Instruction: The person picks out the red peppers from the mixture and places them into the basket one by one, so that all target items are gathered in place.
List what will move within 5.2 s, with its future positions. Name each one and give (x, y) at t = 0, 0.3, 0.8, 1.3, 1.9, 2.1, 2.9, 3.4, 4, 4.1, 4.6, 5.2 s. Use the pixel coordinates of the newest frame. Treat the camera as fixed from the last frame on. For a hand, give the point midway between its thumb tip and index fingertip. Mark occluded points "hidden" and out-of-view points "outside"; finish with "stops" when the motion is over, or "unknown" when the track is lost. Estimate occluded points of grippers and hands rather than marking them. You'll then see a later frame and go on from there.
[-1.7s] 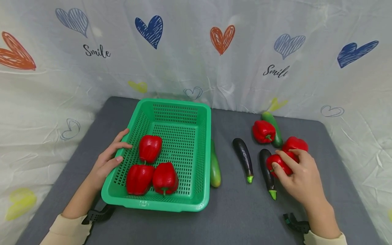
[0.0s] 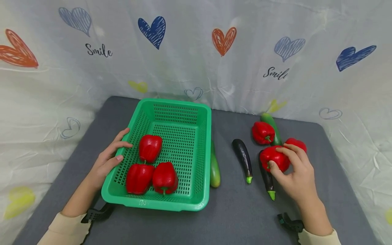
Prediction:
red bell pepper: (274, 159) (273, 158) (271, 154) (262, 146) (249, 142) (247, 142) (234, 138) (226, 135) (217, 133) (215, 133) (203, 132) (192, 132)
right hand: (274, 156) (270, 157) (269, 156) (262, 147) (250, 141) (247, 141) (232, 139) (224, 137) (216, 136) (212, 135) (200, 133) (189, 134)

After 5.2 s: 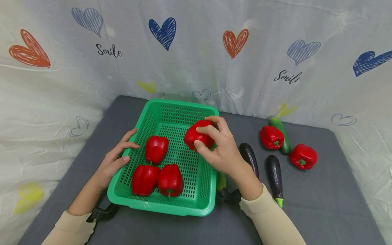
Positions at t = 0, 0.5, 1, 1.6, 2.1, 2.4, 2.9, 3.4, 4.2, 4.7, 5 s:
red bell pepper: (200, 135) (193, 136) (186, 138) (183, 142) (181, 145) (181, 146) (180, 149) (179, 150) (177, 154) stops
right hand: (197, 137) (189, 139) (181, 141) (177, 146) (176, 150) (175, 152) (172, 156) (172, 158) (170, 158) (169, 156) (169, 154)

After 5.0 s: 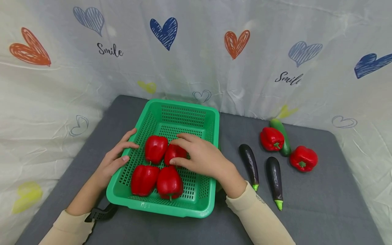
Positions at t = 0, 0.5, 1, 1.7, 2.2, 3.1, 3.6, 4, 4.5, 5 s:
red bell pepper: (272, 139) (272, 139) (272, 139) (272, 139) (272, 140) (270, 130) (236, 99) (186, 98) (163, 119) (162, 125)
right hand: (169, 154) (171, 153) (185, 145) (260, 119) (267, 132) (266, 124) (235, 95) (183, 94) (159, 118) (159, 121)

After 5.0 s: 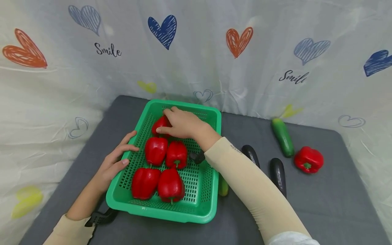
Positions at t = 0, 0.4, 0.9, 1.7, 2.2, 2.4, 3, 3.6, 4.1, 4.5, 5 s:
red bell pepper: (309, 159) (309, 159) (309, 159) (309, 159) (309, 159) (309, 159) (309, 160) (307, 144) (285, 133) (259, 127) (228, 118)
right hand: (159, 122) (159, 120) (167, 114) (231, 108) (282, 122) (296, 136) (302, 151) (298, 136) (275, 123) (247, 118) (216, 111)

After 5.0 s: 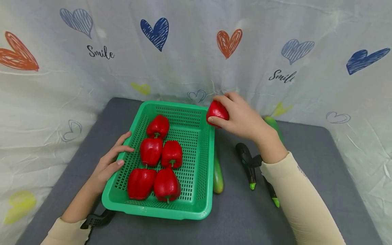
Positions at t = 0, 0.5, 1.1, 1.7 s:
red bell pepper: (219, 114) (190, 116) (177, 124) (176, 130)
right hand: (209, 111) (181, 113) (168, 121) (167, 128)

